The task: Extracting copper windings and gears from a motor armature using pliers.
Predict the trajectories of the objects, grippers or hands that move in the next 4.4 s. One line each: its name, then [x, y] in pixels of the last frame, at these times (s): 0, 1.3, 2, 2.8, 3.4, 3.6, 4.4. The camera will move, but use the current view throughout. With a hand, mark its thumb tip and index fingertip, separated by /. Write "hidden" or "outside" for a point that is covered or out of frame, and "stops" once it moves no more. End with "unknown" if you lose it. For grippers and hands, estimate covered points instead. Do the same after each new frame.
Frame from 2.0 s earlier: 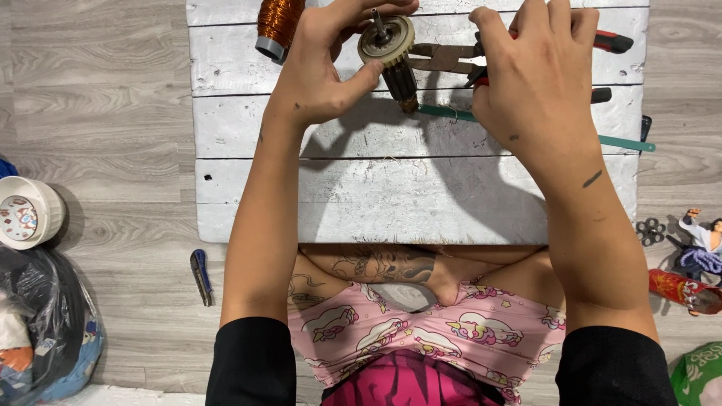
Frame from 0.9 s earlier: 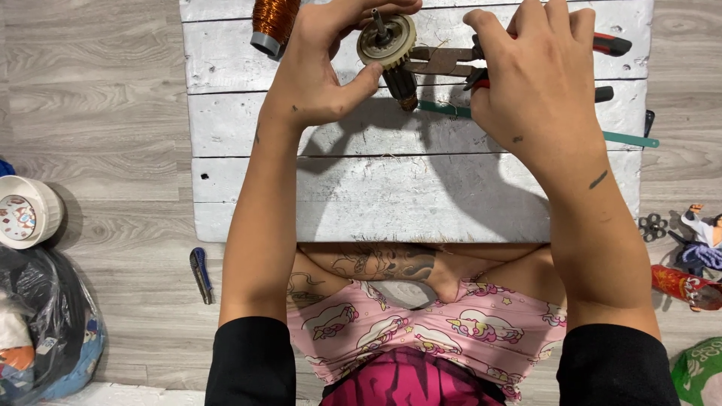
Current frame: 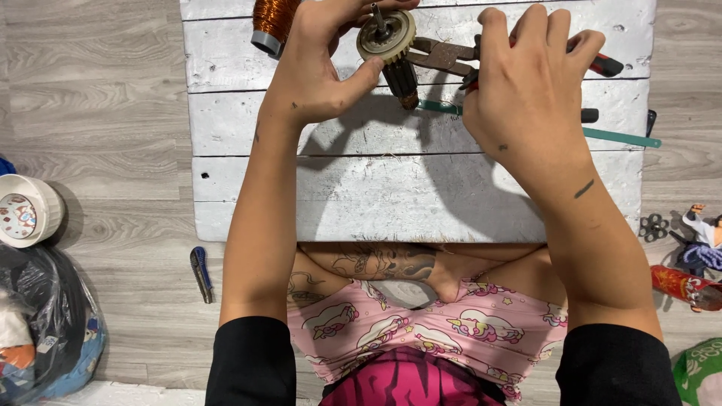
motor armature with cream gear: [394, 62] [389, 59] [411, 53] [409, 24] [413, 21] [413, 27] [404, 20]
red and black handled pliers: [492, 69] [481, 81] [511, 39] outside [509, 15] [509, 19] [502, 29]
left hand: [373, 64]/[407, 0] [369, 58]/outside [403, 59]/outside [396, 47]/outside [400, 46]/outside [399, 48]/outside [396, 67]/outside
right hand: [502, 77]/[492, 24] [488, 101]/[491, 69] [498, 84]/[465, 62] [541, 15]/outside [516, 40]/outside [518, 44]/outside [525, 43]/[521, 35]

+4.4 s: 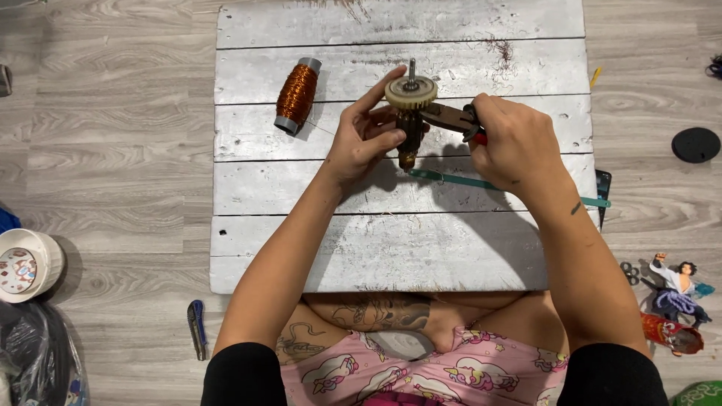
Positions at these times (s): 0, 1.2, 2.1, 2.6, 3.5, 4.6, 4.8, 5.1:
red and black handled pliers: [474, 125] [471, 126] [469, 124] [466, 128] [462, 129] stops
left hand: [404, 146]/[404, 67] [410, 141]/[406, 69] [408, 139]/[403, 73] [409, 136]/[402, 68] stops
right hand: [490, 134]/[487, 130] [482, 144]/[468, 105] [480, 148]/[464, 112] [475, 150]/[475, 139] [470, 150]/[466, 118] [467, 148]/[462, 119] [468, 149]/[465, 119] [466, 144]/[464, 128]

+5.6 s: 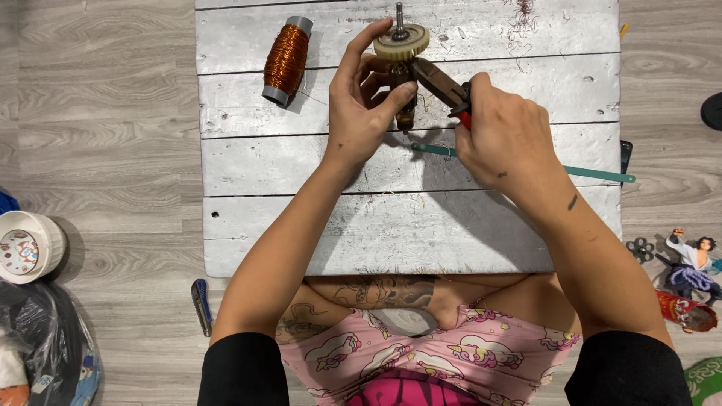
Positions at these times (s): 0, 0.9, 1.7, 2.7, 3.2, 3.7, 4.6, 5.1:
motor armature with cream gear: [403, 69] [374, 58] [387, 65] [397, 69] [403, 70] [402, 74] [393, 66] [422, 88]
red and black handled pliers: [464, 103] [464, 124] [471, 93] [467, 102] [467, 100] [468, 105] [474, 110] [489, 122]
left hand: [416, 95]/[386, 21] [394, 73]/[355, 15] [400, 81]/[361, 19] [412, 91]/[376, 27] [416, 94]/[383, 29] [415, 95]/[384, 35] [400, 82]/[379, 50] [433, 109]/[404, 81]
right hand: [471, 117]/[475, 112] [463, 137]/[462, 130] [478, 117]/[477, 82] [473, 120]/[479, 111] [468, 122]/[467, 93] [471, 120]/[476, 115] [481, 132]/[487, 92] [451, 104]/[441, 85]

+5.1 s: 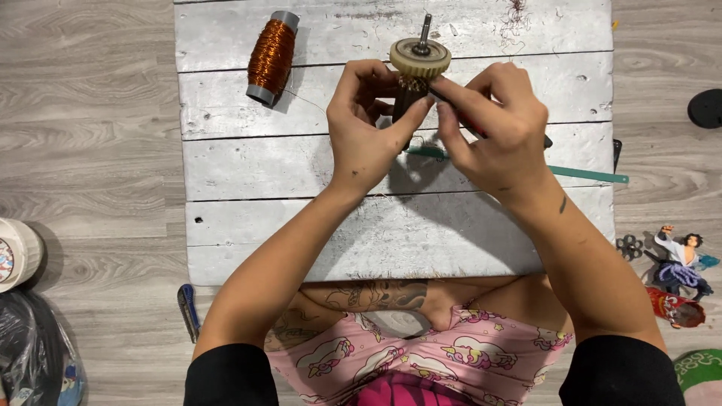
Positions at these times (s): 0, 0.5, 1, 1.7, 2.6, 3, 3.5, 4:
motor armature with cream gear: [414, 86] [408, 87] [416, 100] [406, 110] [410, 111] [413, 109] [413, 99] [422, 99]
left hand: [425, 108]/[395, 79] [422, 110]/[393, 84] [425, 122]/[401, 83] [408, 126]/[390, 84] [423, 124]/[391, 79] [426, 123]/[403, 98] [425, 113]/[392, 73] [423, 109]/[399, 64]
right hand: [444, 103]/[434, 83] [439, 111]/[419, 83] [447, 98]/[423, 83] [421, 99]/[421, 95] [432, 92]/[430, 95] [427, 101]/[440, 96] [443, 95]/[443, 96] [443, 99]/[440, 100]

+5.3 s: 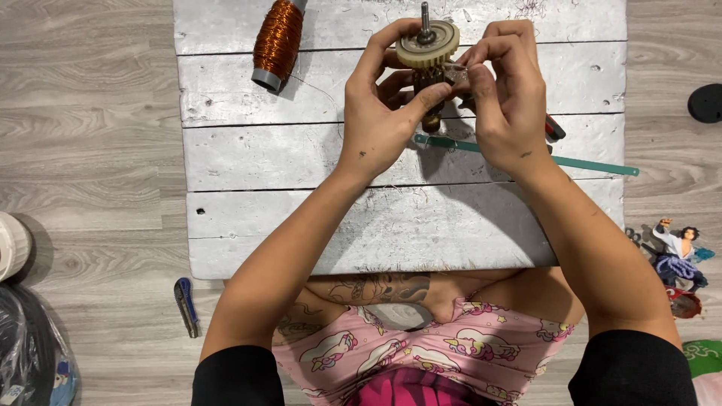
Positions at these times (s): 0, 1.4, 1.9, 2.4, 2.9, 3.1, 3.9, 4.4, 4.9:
motor armature with cream gear: [429, 70] [447, 77] [437, 51] [438, 132] [412, 152] [412, 150] [481, 26] [502, 42] [526, 59]
left hand: [442, 95]/[418, 26] [457, 96]/[438, 33] [428, 73]/outside [451, 154]/[426, 95] [416, 166]/[400, 120] [418, 162]/[400, 120] [481, 38]/[454, 0] [473, 43]/[475, 20] [493, 48]/[487, 38]
right hand: [472, 62]/[469, 60] [464, 66]/[455, 61] [714, 138]/[712, 114] [617, 171]/[625, 131] [608, 169]/[617, 129] [647, 170]/[656, 125] [490, 94]/[506, 26] [490, 92]/[493, 46] [505, 95]/[508, 70]

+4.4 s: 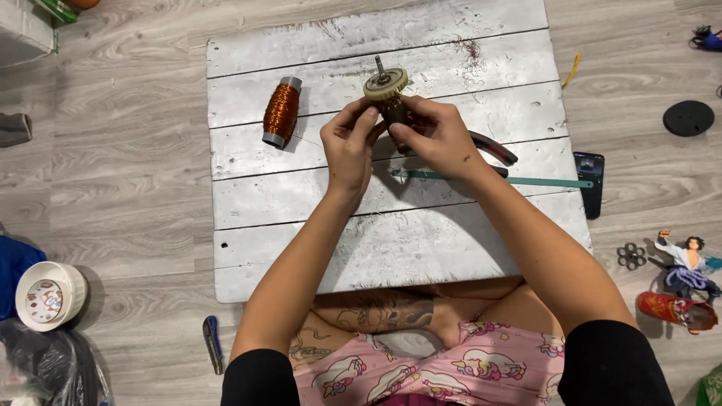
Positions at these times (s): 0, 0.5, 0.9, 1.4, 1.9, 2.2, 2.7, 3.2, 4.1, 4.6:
motor armature with cream gear: [393, 105] [402, 111] [401, 113] [400, 114] [400, 111] [402, 109] [418, 102] [415, 110] [417, 115] [417, 105]
left hand: [374, 107]/[376, 96] [386, 108]/[386, 104] [385, 106]/[393, 102] [381, 110]/[391, 99] [382, 108]/[391, 100] [382, 108]/[387, 98] [403, 123]/[397, 103] [410, 129]/[403, 113] [405, 129]/[406, 119] [400, 137]/[390, 91]
right hand: [391, 133]/[389, 108] [395, 132]/[395, 118] [395, 128]/[401, 106] [395, 126]/[399, 106] [394, 126]/[400, 104] [394, 125]/[400, 103] [406, 114]/[426, 91] [401, 122]/[421, 96] [402, 132]/[413, 89] [405, 126]/[406, 97]

